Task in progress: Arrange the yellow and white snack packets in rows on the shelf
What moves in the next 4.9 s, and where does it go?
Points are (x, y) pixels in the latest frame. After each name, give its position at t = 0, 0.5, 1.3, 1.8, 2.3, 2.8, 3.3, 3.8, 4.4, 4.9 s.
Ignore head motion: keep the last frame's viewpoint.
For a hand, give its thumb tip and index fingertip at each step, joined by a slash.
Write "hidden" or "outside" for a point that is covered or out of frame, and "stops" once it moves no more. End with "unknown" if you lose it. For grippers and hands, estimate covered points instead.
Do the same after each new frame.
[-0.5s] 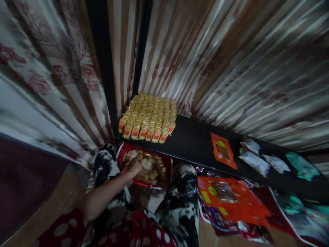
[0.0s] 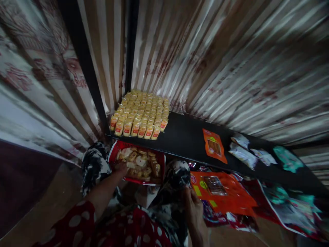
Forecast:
yellow snack packet with red label: hidden (145, 159) (158, 155) (170, 139) (166, 127) stops
left hand: (135, 160)/(133, 163) (145, 157)/(144, 155) (155, 157)/(157, 152) (167, 146)/(168, 136) (170, 140)/(167, 133) (170, 137)/(167, 131) stops
right hand: (185, 187)/(186, 198) (149, 163)/(148, 159) (165, 157)/(167, 149) (172, 145)/(170, 141) (167, 133)/(166, 131) (167, 132)/(167, 127) (166, 131)/(166, 125) (174, 119)/(167, 117) (177, 114)/(167, 112) unknown

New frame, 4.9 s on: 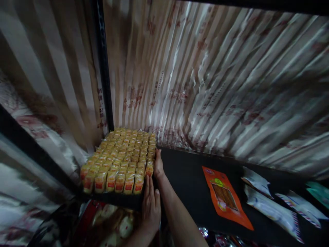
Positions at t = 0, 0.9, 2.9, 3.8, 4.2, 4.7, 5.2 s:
yellow snack packet with red label: hidden hidden (101, 241) (140, 212) (152, 183) (148, 177) (148, 174)
left hand: (155, 190)/(150, 177) (155, 190)/(150, 177) (99, 235)/(101, 229) (141, 217)/(141, 197) (149, 205)/(151, 190) (151, 197)/(149, 183) (152, 196)/(149, 182)

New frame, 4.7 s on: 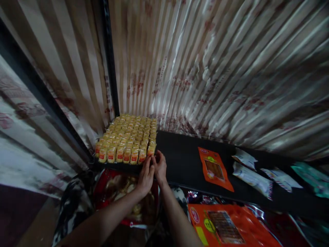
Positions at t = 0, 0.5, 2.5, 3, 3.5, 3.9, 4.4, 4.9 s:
yellow snack packet with red label: hidden hidden hidden (125, 188) (142, 182) (153, 163) (151, 154) (150, 154)
left hand: (153, 165)/(152, 157) (154, 165)/(152, 156) (116, 185)/(116, 184) (119, 190)/(120, 183) (137, 189)/(137, 183) (145, 182)/(146, 177) (148, 173)/(151, 165) (148, 171)/(151, 161)
right hand: (153, 156)/(156, 151) (154, 154)/(154, 148) (123, 193)/(121, 190) (132, 190)/(132, 186) (146, 185)/(148, 177) (156, 166)/(159, 158) (153, 159)/(157, 151) (152, 159)/(153, 153)

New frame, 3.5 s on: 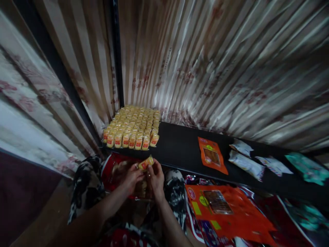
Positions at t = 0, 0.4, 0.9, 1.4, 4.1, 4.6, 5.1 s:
yellow snack packet with red label: (146, 163) (156, 148) (154, 141) (153, 141) stops
left hand: (142, 168)/(141, 164) (149, 163)/(149, 160) (151, 156)/(155, 150) (151, 156)/(154, 147) (134, 170)/(137, 173) unknown
right hand: (150, 165)/(152, 159) (159, 150)/(162, 144) (157, 145)/(160, 138) (156, 145)/(156, 140) (143, 181)/(138, 174) (144, 180)/(139, 178) (145, 178)/(142, 171)

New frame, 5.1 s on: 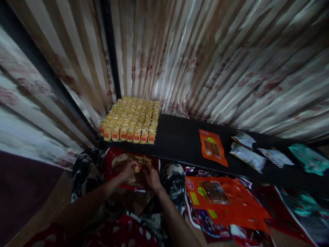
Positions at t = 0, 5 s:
yellow snack packet with red label: (137, 167) (161, 108)

